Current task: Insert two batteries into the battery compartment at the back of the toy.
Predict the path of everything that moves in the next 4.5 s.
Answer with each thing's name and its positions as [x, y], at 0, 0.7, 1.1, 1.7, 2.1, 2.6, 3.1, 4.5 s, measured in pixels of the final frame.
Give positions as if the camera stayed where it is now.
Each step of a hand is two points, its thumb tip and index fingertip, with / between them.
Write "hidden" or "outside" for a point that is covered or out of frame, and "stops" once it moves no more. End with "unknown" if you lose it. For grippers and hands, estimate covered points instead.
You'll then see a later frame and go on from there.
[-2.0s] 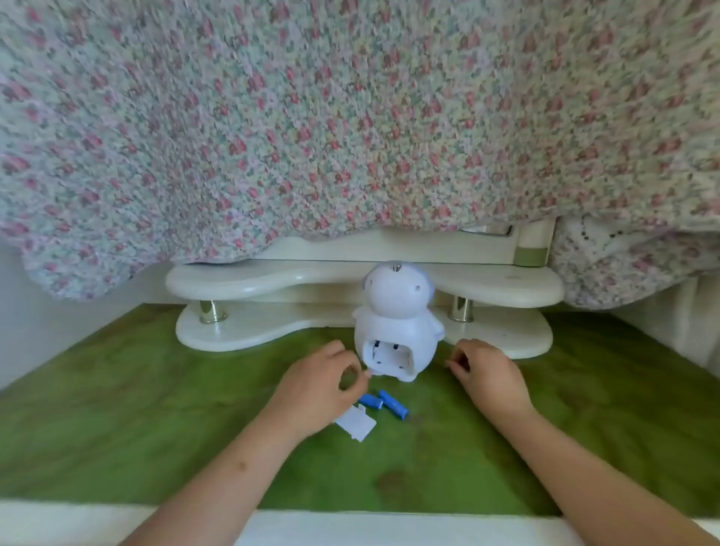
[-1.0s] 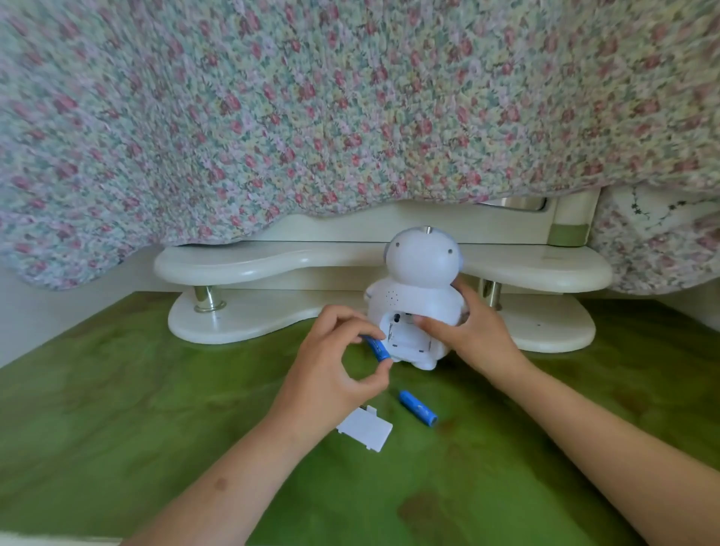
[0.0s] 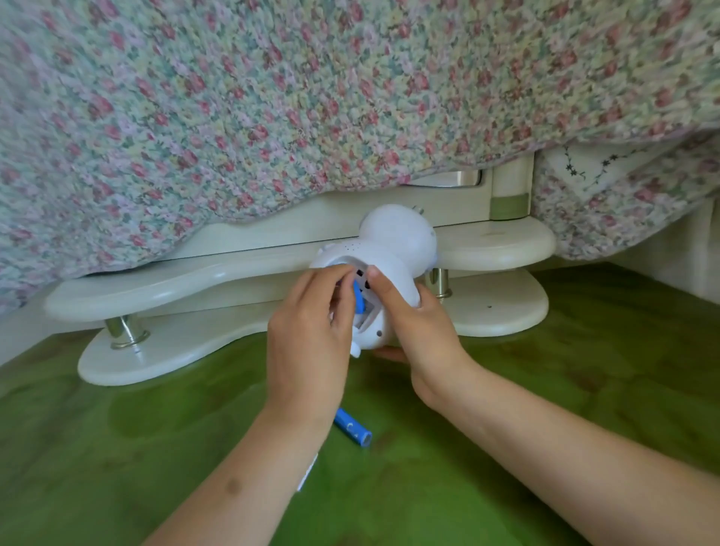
white robot toy: [379, 270] [377, 272] [385, 273] [394, 266] [395, 257] stops
blue battery: [358, 296] [348, 297] [352, 300] [358, 301] [380, 297] stops
blue battery: [351, 426] [351, 426] [351, 426] [351, 426] [351, 427] [358, 321] [341, 291] [355, 304]
left hand: [345, 279]/[350, 276] [340, 281]/[335, 282] [346, 288]/[343, 280] [358, 308]/[350, 292] [393, 432]/[359, 384] [377, 330]/[365, 301] [329, 298]/[343, 275] [369, 315]/[347, 282]
right hand: [368, 271]/[370, 279] [367, 272]/[376, 275] [373, 269]/[385, 282] [377, 263]/[404, 267] [378, 266]/[410, 261] [382, 264]/[410, 264] [381, 267]/[410, 266] [384, 261]/[405, 262]

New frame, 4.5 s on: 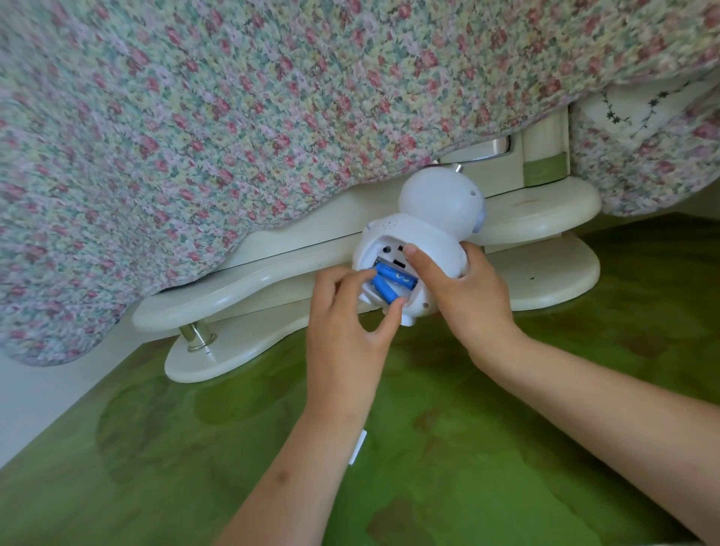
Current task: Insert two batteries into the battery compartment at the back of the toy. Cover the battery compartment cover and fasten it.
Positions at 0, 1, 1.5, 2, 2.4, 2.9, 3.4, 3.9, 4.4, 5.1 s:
white robot toy: [420, 241] [402, 244] [392, 258] [381, 273] [386, 272] [374, 283] [371, 290] [371, 290] [373, 289] [359, 299]
blue battery: [385, 290] [376, 293] [374, 323] [374, 323] hidden hidden hidden hidden hidden hidden
white battery cover: [354, 446] [354, 446] [333, 446] [360, 397] [372, 327] [371, 332] [372, 339] [373, 340] [374, 343] [365, 355]
left hand: [401, 300]/[376, 271] [402, 300]/[374, 270] [341, 467]/[362, 423] [368, 392]/[375, 369] [373, 316]/[377, 307] [377, 314]/[378, 305] [377, 322]/[379, 314] [369, 320]/[376, 317] [371, 324]/[376, 318] [348, 407]/[370, 359]
right hand: [410, 246]/[433, 243] [394, 260]/[416, 248] [381, 278]/[409, 247] [375, 291]/[399, 265] [381, 279]/[395, 270] [370, 294]/[383, 279] [363, 301]/[379, 282] [364, 302]/[380, 279] [367, 302]/[384, 278] [360, 324]/[374, 272]

